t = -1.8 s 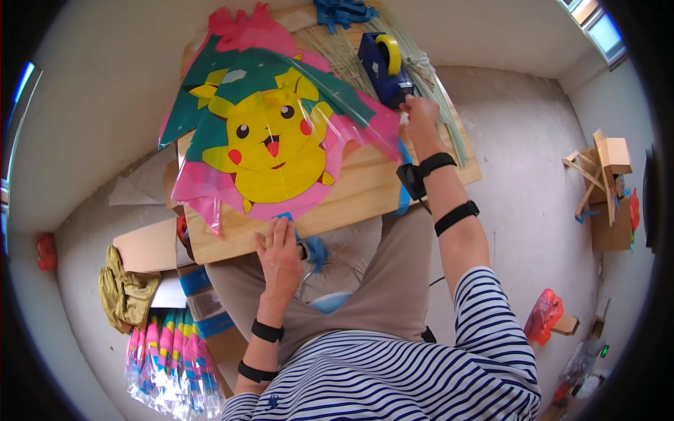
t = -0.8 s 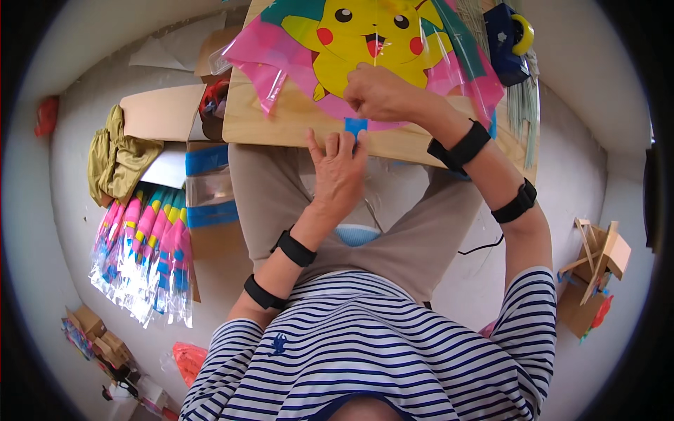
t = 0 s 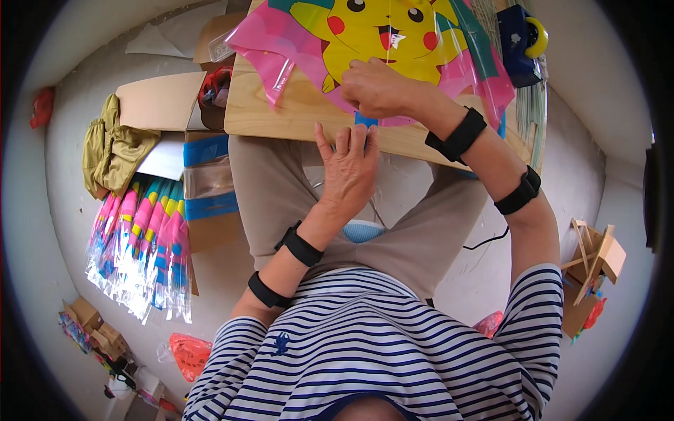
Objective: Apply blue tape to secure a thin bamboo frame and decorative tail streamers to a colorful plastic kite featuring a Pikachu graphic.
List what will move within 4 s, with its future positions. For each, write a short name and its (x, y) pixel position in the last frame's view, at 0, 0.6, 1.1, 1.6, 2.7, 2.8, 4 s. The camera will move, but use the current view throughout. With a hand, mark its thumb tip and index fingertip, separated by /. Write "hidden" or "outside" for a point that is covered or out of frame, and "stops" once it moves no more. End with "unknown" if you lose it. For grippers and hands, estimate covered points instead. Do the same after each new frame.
right hand: (360, 102)/(358, 103) (361, 104)/(354, 101) (365, 101)/(363, 95) (363, 81)/(367, 71) (362, 106)/(369, 97) (361, 107)/(369, 99) (529, 58)/(526, 65)

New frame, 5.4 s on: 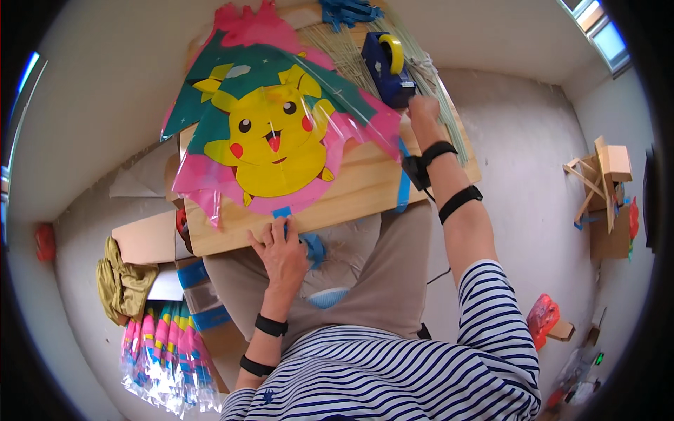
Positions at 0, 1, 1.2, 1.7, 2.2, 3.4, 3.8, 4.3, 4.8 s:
piece of clear tape: (408, 108) (280, 206) (280, 208) (283, 209) (283, 209) (284, 206) (287, 205) hidden hidden
left hand: (299, 248)/(290, 220) (302, 247)/(293, 222) (304, 247)/(294, 223) (305, 247)/(294, 223) (303, 247)/(294, 222) (303, 246)/(293, 222) (302, 246)/(294, 222) (276, 252)/(268, 235) (197, 296)/(196, 294)
right hand: (409, 100)/(410, 103) (286, 202)/(287, 199) (287, 205)/(288, 201) (287, 206)/(285, 202) (287, 204)/(286, 199) (281, 199)/(287, 191) (294, 196)/(299, 190) (328, 193)/(332, 189) (312, 238)/(327, 239)

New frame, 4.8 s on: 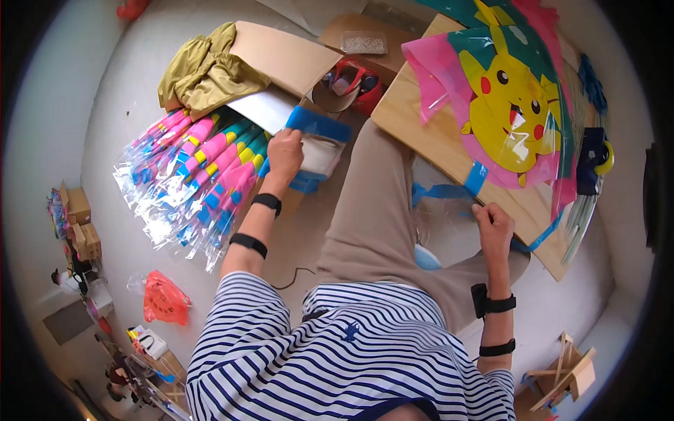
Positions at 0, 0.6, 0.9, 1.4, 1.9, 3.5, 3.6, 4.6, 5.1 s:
bundle of blue plastic strips: (319, 125) (319, 125) (319, 125) (319, 125) (319, 132) (287, 136) (288, 137) (278, 132) (290, 119)
left hand: (299, 142)/(299, 140) (344, 126)/(345, 127) (346, 129)/(350, 128) (339, 150)/(332, 148) (349, 146)/(353, 151) (304, 158)/(304, 163) (304, 158)/(305, 163) (278, 144)/(279, 146) (304, 144)/(300, 131)
right hand: (476, 208)/(484, 221) (463, 227)/(470, 235) (459, 228)/(465, 235) (451, 224)/(456, 230) (454, 237)/(458, 242) (315, 164)/(322, 163) (315, 165)/(322, 163) (303, 143)/(306, 153) (296, 129)/(298, 130)

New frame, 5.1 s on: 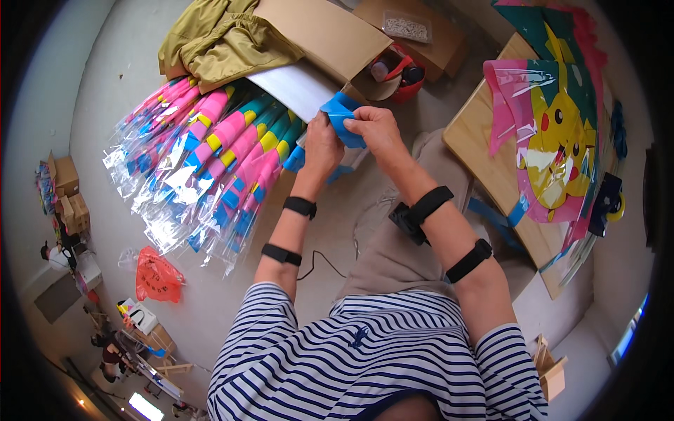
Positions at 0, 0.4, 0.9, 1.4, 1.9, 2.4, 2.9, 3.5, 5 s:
blue plastic tail streamer: (345, 121) (424, 23) (467, 165) (486, 206) (480, 200) (500, 217) (488, 247) (542, 295) (524, 270)
bundle of blue plastic strips: (335, 107) (335, 104) (344, 107) (352, 110) (354, 113) (359, 121) stops
left hand: (342, 135)/(340, 120) (345, 133)/(343, 107) (355, 135)/(348, 122) (345, 111)/(339, 98) (336, 108)/(326, 104) (439, 180)/(438, 181) (507, 177)/(508, 169) (515, 305)/(531, 287) (493, 223)/(497, 217)
right hand: (345, 123)/(346, 124) (463, 66)/(448, 55) (504, 184)/(501, 183) (523, 243)/(520, 247) (514, 232)/(509, 231) (522, 245)/(518, 245) (481, 309)/(485, 305) (538, 303)/(535, 299) (542, 308)/(540, 307)

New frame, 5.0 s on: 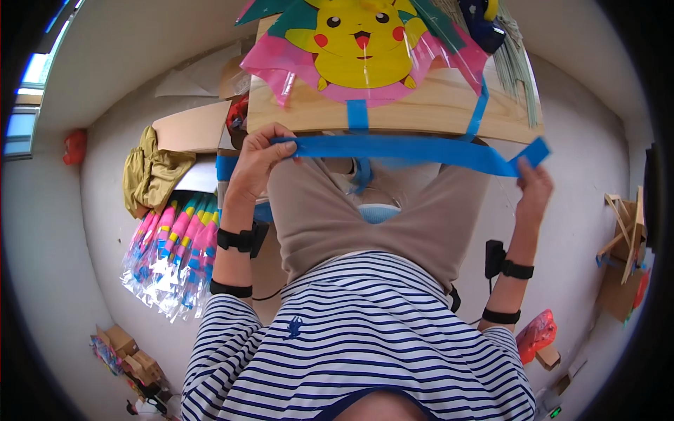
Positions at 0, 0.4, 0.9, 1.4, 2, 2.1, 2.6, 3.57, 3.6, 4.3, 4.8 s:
blue plastic tail streamer: (411, 148) (391, 154) (382, 154) (385, 153) (431, 153) (438, 146) (437, 159) (395, 137) (396, 136) (390, 125) (389, 124)
left hand: (297, 147)/(297, 141) (372, 158)/(375, 143) (373, 143)/(368, 122) (383, 140)/(372, 122) (375, 153)/(371, 142) (376, 153)/(377, 143) (370, 162)/(367, 151) (387, 138)/(390, 118) stops
right hand: (519, 162)/(518, 163) (395, 162)/(404, 125) (388, 161)/(395, 168) (391, 150)/(396, 164) (449, 120)/(443, 137) (450, 123)/(445, 137) (453, 123)/(446, 132) (394, 140)/(392, 144) stops

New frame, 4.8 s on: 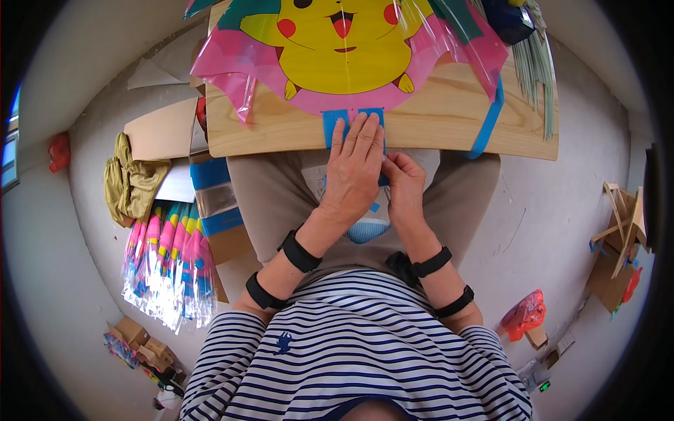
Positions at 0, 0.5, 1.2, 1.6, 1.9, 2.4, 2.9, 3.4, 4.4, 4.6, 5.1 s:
blue plastic tail streamer: (379, 135) (379, 133) (367, 113) stops
piece of clear tape: hidden hidden hidden hidden hidden hidden hidden hidden hidden (515, 24) (513, 40)
right hand: (381, 155)/(377, 157) (380, 155)/(375, 158) (380, 107)/(382, 103) (378, 106)/(381, 101) (379, 104)/(382, 101) (387, 108)/(388, 99) (385, 110)/(387, 100) (383, 110)/(386, 101) (522, 17)/(522, 20) (516, 12)/(517, 16) (525, 46)/(520, 45)

